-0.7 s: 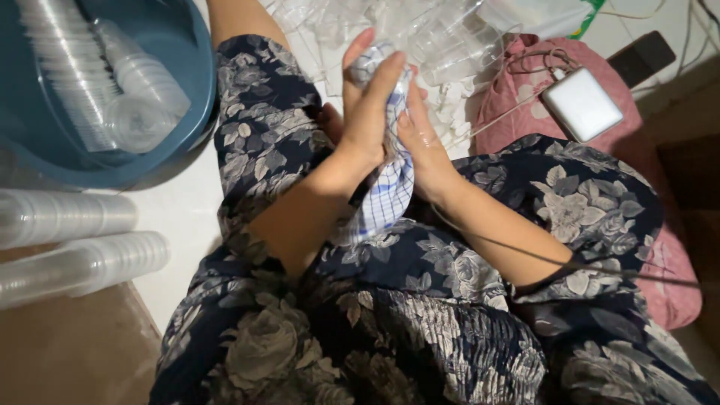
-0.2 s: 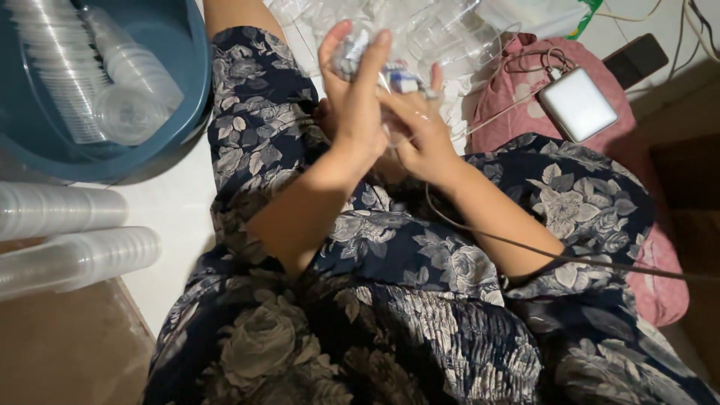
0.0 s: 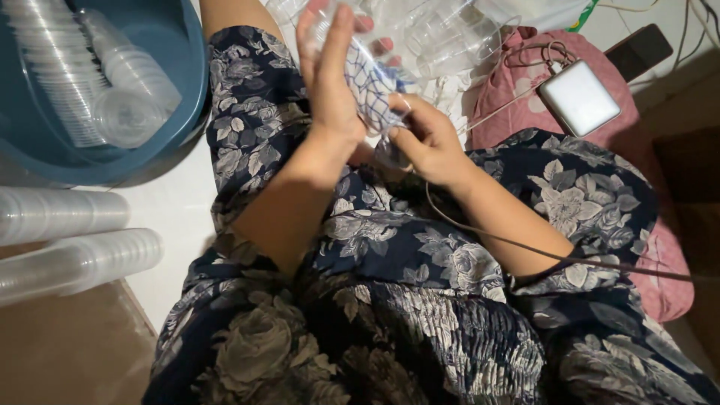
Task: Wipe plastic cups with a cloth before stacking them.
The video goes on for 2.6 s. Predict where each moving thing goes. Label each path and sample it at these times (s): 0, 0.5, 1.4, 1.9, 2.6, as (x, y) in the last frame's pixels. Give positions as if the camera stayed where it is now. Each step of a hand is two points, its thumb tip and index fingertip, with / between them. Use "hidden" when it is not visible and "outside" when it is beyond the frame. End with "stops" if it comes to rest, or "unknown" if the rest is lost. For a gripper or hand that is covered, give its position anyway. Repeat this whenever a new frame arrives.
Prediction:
clear plastic cup: (360, 73) (381, 73) (339, 29) (391, 38) (395, 76)
blue and white checkered cloth: (374, 88) (389, 81) (397, 120) (401, 130) (495, 80)
left hand: (341, 21)/(323, 1) (382, 55)/(359, 17) (278, 17)/outside (399, 64)/(370, 16) (402, 93)/(371, 36)
right hand: (393, 133)/(386, 102) (401, 145)/(386, 103) (426, 137)/(418, 88) (402, 135)/(411, 81) (517, 84)/(542, 17)

